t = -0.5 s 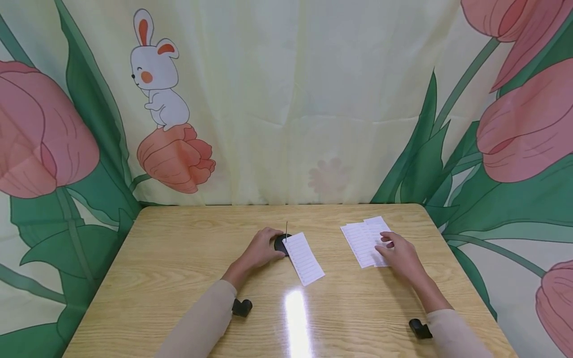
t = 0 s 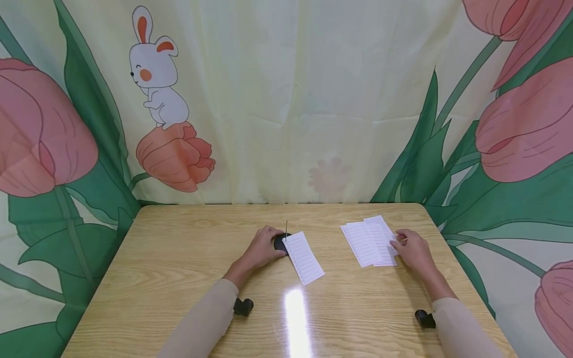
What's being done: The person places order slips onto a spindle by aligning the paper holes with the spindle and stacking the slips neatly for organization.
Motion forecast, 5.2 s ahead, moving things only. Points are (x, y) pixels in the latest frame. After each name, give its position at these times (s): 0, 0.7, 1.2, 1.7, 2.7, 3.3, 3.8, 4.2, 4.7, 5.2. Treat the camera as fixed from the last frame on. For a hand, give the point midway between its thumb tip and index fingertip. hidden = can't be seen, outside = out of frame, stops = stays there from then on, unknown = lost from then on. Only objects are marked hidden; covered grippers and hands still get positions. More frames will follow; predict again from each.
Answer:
white printed order slip: (381, 234) (383, 233) (385, 233) (389, 232) (393, 223) (386, 219) (374, 215) (359, 216) (339, 221) (326, 223)
left hand: (288, 244) (288, 244) (288, 244) (288, 244) (288, 243) (286, 233) (287, 222) (290, 213) (303, 208) (305, 210)
right hand: (399, 239) (402, 246) (403, 245) (407, 243) (412, 229) (405, 225) (395, 220) (381, 222) (361, 227) (347, 229)

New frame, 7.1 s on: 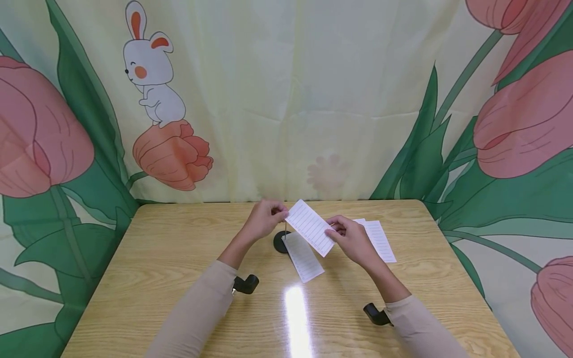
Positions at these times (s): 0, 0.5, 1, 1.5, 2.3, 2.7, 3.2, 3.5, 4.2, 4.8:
white printed order slip: (311, 228) (310, 229) (311, 231) (308, 238) (304, 249) (303, 254) stops
left hand: (291, 216) (290, 216) (290, 220) (290, 223) (289, 229) (289, 234) (289, 236) (288, 237) (285, 236) (284, 239)
right hand: (328, 230) (328, 230) (328, 233) (325, 242) (317, 256) (316, 258) (317, 260) (316, 260) (324, 259) (352, 246)

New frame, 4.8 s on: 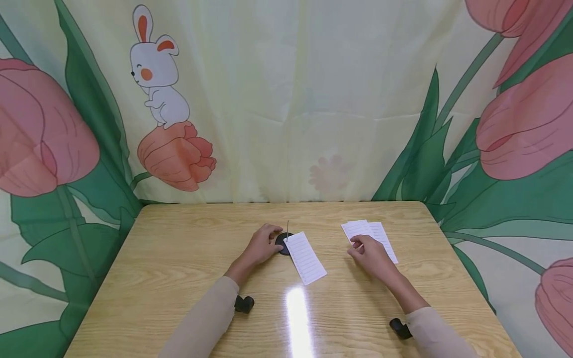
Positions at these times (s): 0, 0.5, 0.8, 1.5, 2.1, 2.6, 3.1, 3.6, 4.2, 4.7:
white printed order slip: (382, 237) (382, 237) (382, 237) (381, 241) (381, 241) (382, 241) (385, 237) (387, 231) (384, 225) (378, 217)
right hand: (354, 247) (383, 243) (394, 245) (395, 251) (395, 251) (397, 250) (402, 241) (404, 234) (403, 227) (398, 218)

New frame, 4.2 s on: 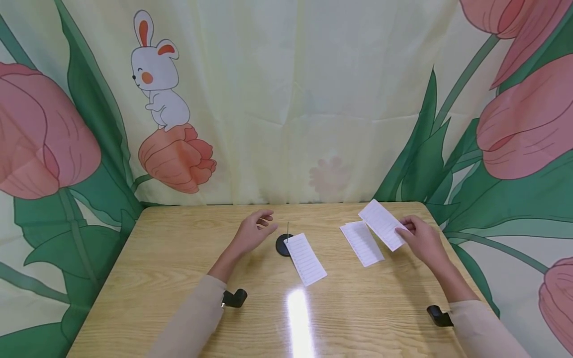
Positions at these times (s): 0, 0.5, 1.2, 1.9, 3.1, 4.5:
white printed order slip: (383, 225) (376, 217) (358, 211) (343, 216) (320, 223) (312, 233)
left hand: (279, 219) (281, 210) (302, 201) (317, 202) (300, 209) (293, 219)
right hand: (403, 228) (398, 219) (380, 214) (363, 219) (337, 228) (328, 236)

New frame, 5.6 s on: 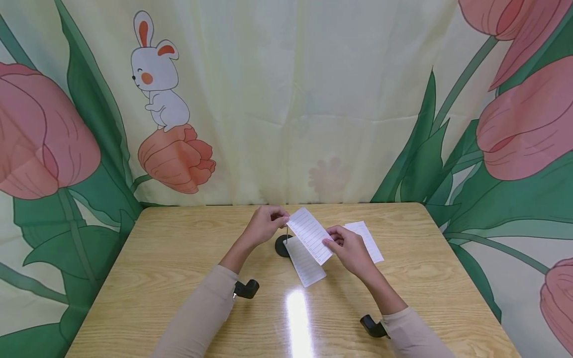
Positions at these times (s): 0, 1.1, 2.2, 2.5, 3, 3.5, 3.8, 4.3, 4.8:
white printed order slip: (311, 236) (309, 244) (305, 256) stops
left hand: (292, 220) (290, 229) (289, 237) (289, 239) (288, 241) (288, 240) (286, 240) stops
right hand: (327, 240) (323, 250) (319, 261) (319, 260) (320, 263) (322, 263) (327, 261) (350, 247) (370, 239)

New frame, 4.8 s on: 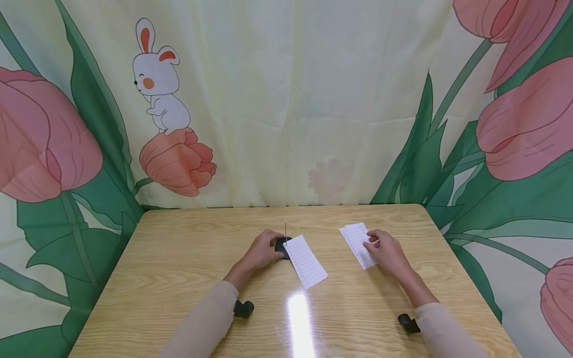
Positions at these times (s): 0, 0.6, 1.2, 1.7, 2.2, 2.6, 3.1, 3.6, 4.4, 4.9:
white printed order slip: (360, 243) (362, 245) (362, 245) (361, 245) (360, 244) (360, 243) (365, 242) (373, 239) (383, 233) (378, 230)
right hand: (370, 240) (376, 243) (378, 246) (378, 244) (380, 242) (378, 242) (383, 241) (392, 238) (402, 231) (397, 227)

